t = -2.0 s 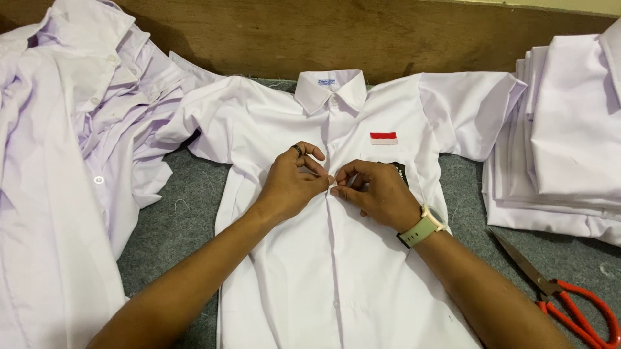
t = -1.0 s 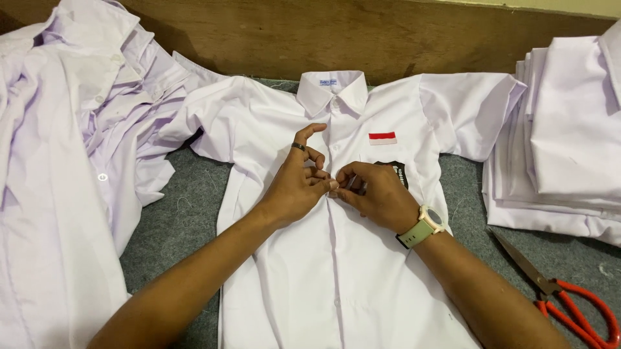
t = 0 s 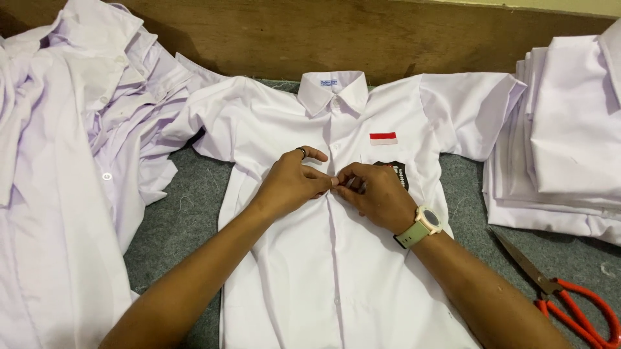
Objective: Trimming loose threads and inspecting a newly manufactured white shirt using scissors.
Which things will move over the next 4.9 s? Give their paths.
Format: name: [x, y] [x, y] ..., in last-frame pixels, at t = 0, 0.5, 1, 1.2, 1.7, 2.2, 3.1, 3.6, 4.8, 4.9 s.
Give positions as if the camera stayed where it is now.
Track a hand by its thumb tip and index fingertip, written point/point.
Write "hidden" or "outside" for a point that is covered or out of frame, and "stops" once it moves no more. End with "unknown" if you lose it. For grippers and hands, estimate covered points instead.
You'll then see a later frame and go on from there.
left hand: [335, 182]/[325, 164] [328, 183]/[330, 171] [329, 187]/[337, 179] [332, 190]/[333, 179] [327, 182]/[333, 178] [329, 184]/[334, 181] [328, 183]/[334, 180] [327, 183]/[333, 178] [326, 185]/[330, 166] [326, 185]/[327, 165]
right hand: [340, 193]/[340, 185] [339, 194]/[343, 181] [340, 188]/[345, 186] [343, 187]/[344, 187] [345, 182]/[344, 186] [346, 182]/[344, 186] [338, 192]/[340, 182] stops

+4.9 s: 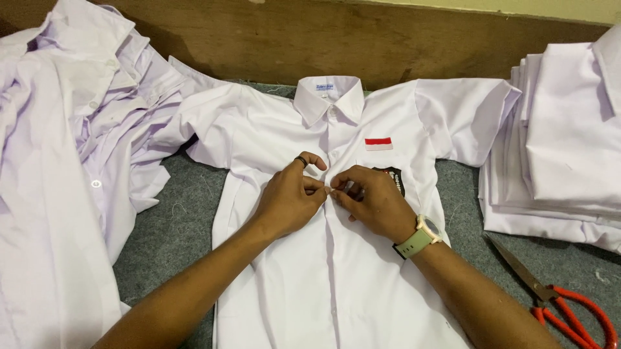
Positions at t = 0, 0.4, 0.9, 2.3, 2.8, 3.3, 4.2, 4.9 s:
left hand: [322, 191]/[323, 171] [318, 189]/[321, 165] [320, 187]/[321, 157] [321, 188]/[317, 155] [323, 187]/[314, 154] [322, 184]/[311, 159] [324, 188]/[319, 161] [322, 185]/[317, 162]

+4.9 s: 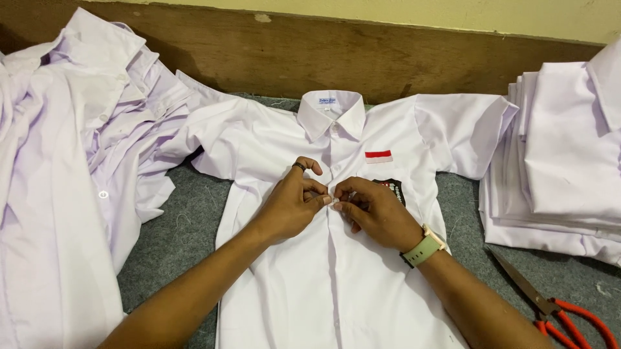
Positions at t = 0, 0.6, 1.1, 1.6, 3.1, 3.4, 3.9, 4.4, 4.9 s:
left hand: [324, 198]/[320, 175] [323, 199]/[323, 178] [325, 200]/[325, 179] [331, 206]/[328, 182] [332, 208]/[333, 193] [330, 212]/[332, 197] [329, 211]/[334, 189] [324, 208]/[333, 187] [263, 129]/[266, 111]
right hand: [340, 206]/[336, 200] [341, 204]/[336, 199] [340, 205]/[336, 199] [340, 203]/[335, 198] [340, 203]/[336, 197] [341, 203]/[335, 196] [338, 205]/[334, 198] [339, 205]/[336, 199] [374, 172]/[361, 159]

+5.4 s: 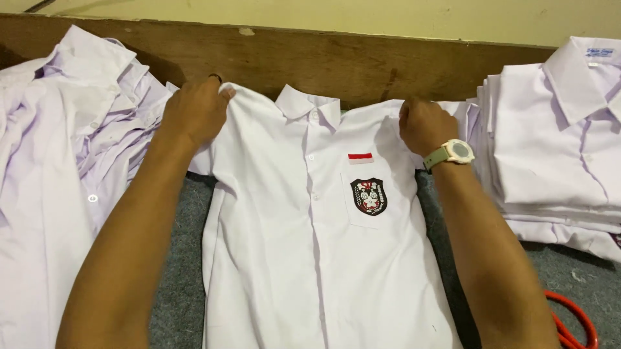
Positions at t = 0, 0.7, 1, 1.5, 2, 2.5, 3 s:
white short-sleeved shirt with flag and crest patches: [313, 221] [318, 190] [315, 219] [313, 226] stops
left hand: [228, 92]/[218, 100] [231, 68]/[212, 62] [243, 106]/[236, 79] [210, 274]/[194, 289] [194, 283]/[184, 282] unknown
right hand: [404, 116]/[405, 117] [429, 81]/[440, 76] [398, 108]/[415, 82] [416, 263]/[438, 264] [453, 254]/[453, 265] [451, 325]/[470, 283] outside/[423, 339]

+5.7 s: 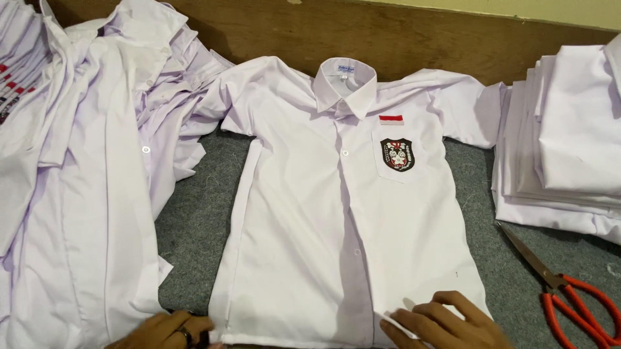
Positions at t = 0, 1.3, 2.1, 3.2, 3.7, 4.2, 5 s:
red-handled scissors: [553, 280] [553, 280] [553, 280] hidden hidden [515, 277] [303, 246]
left hand: [216, 331]/[213, 317] [287, 290]/[280, 224] [238, 248]/[259, 216] [237, 242]/[226, 251] [233, 247]/[231, 256] [231, 243]/[234, 247] [231, 242]/[233, 249]
right hand: [392, 332]/[382, 319] [365, 333]/[359, 325] [368, 328]/[357, 320] unknown

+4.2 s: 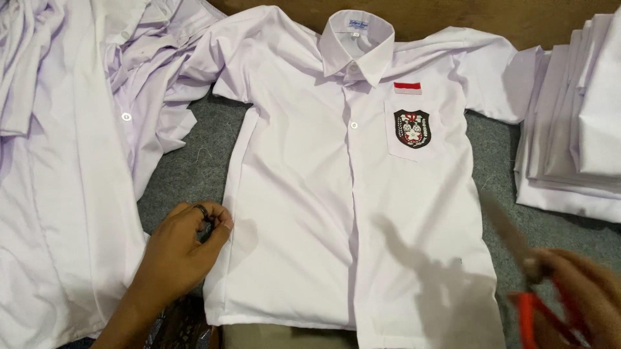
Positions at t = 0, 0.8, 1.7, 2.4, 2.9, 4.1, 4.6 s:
red-handled scissors: [531, 269] [300, 225] [288, 223] [281, 220] [299, 225] [280, 234] [436, 220]
left hand: [224, 225]/[228, 228] [224, 224]/[227, 231] [226, 224]/[226, 227] [227, 223]/[230, 225] [222, 228]/[225, 233] [224, 226]/[227, 233] [154, 300]/[154, 310]
right hand: [509, 297]/[538, 253] [316, 238]/[299, 210] [306, 233]/[289, 212] [302, 230]/[284, 212] [316, 239]/[298, 213] [298, 242]/[284, 228] [451, 254]/[438, 211]

